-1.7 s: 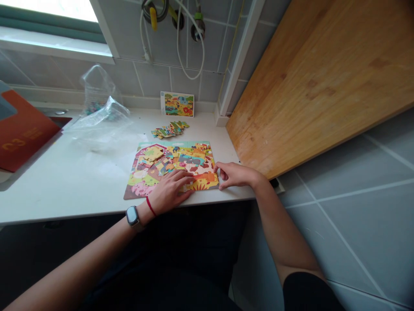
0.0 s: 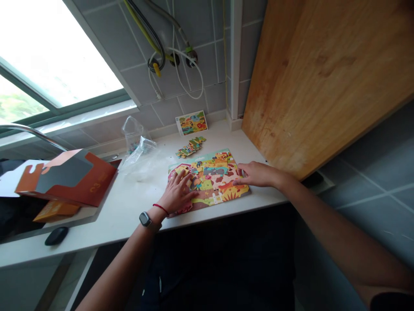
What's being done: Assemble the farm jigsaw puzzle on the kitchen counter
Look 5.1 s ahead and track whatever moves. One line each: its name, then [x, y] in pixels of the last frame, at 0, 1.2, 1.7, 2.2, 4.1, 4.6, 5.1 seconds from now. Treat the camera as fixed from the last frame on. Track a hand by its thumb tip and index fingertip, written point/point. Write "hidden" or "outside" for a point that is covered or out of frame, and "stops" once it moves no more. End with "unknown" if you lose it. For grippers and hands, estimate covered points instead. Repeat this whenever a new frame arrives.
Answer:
green puzzle piece: hidden hidden [184, 150] [177, 152] [168, 161] stops
orange lion puzzle piece: hidden hidden hidden hidden hidden [176, 150] [184, 150]
left hand: [195, 192]/[192, 175] [190, 159]/[190, 144] [186, 159]/[186, 146] [179, 159]/[181, 144] [180, 155]/[179, 152] [175, 150]/[173, 148] [187, 145]/[186, 144]
right hand: [231, 184]/[239, 177] [229, 173]/[228, 176] [229, 172]/[226, 172] stops

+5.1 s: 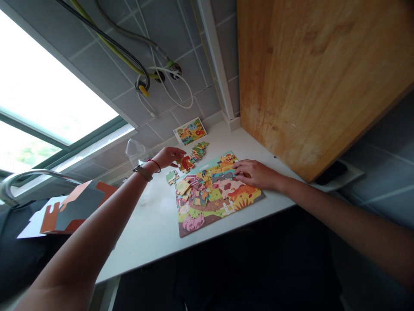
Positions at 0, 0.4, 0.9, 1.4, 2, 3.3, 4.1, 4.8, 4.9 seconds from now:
orange lion puzzle piece: [186, 162] [223, 189] [229, 188] stops
blue pond puzzle piece: [223, 175] [223, 175] [224, 175] [226, 174] [224, 175] [220, 167] stops
left hand: [187, 157]/[187, 156] [219, 180]/[219, 182] [233, 179]/[236, 182] [226, 180]/[229, 173] [228, 199]/[237, 193] [239, 212]/[238, 184] [239, 211]/[237, 190] [236, 209]/[231, 189] [235, 207]/[230, 189]
right hand: [235, 177]/[233, 177] [236, 177]/[233, 178] [238, 175]/[234, 178] [236, 173]/[231, 166] [235, 182]/[227, 166] [240, 167]/[233, 165] [259, 196]/[250, 190] [267, 217]/[260, 203] [267, 217]/[260, 205]

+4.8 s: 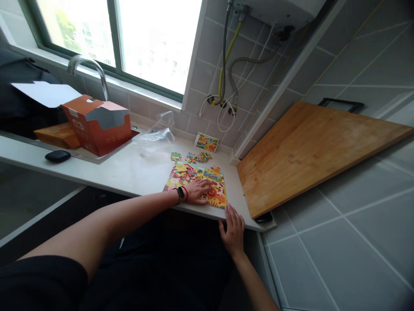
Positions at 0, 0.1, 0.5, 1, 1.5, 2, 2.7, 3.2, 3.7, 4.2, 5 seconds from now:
small orange multicolored puzzle piece: hidden hidden hidden hidden [190, 158] [190, 158] [194, 157] [222, 193] stops
left hand: [209, 203]/[213, 192] [209, 202]/[212, 191] [208, 195]/[207, 192] [205, 190]/[203, 192] [197, 197]/[199, 193] [190, 161]/[188, 157] [197, 163]/[199, 159] [219, 188]/[225, 195] [215, 194]/[223, 196] [213, 196]/[221, 196] [187, 182]/[194, 175]

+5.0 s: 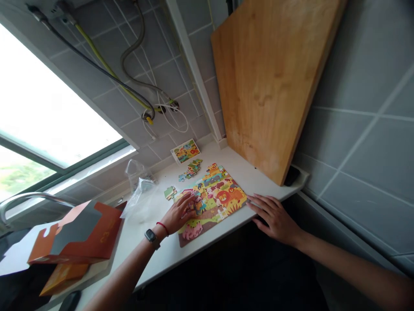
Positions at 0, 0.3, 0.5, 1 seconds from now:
left hand: [193, 212]/[195, 196] [193, 214]/[193, 196] [190, 215]/[189, 194] [186, 214]/[188, 202]
right hand: [255, 216]/[245, 203] [255, 214]/[246, 198] [250, 208]/[244, 193] [197, 221]/[189, 218]

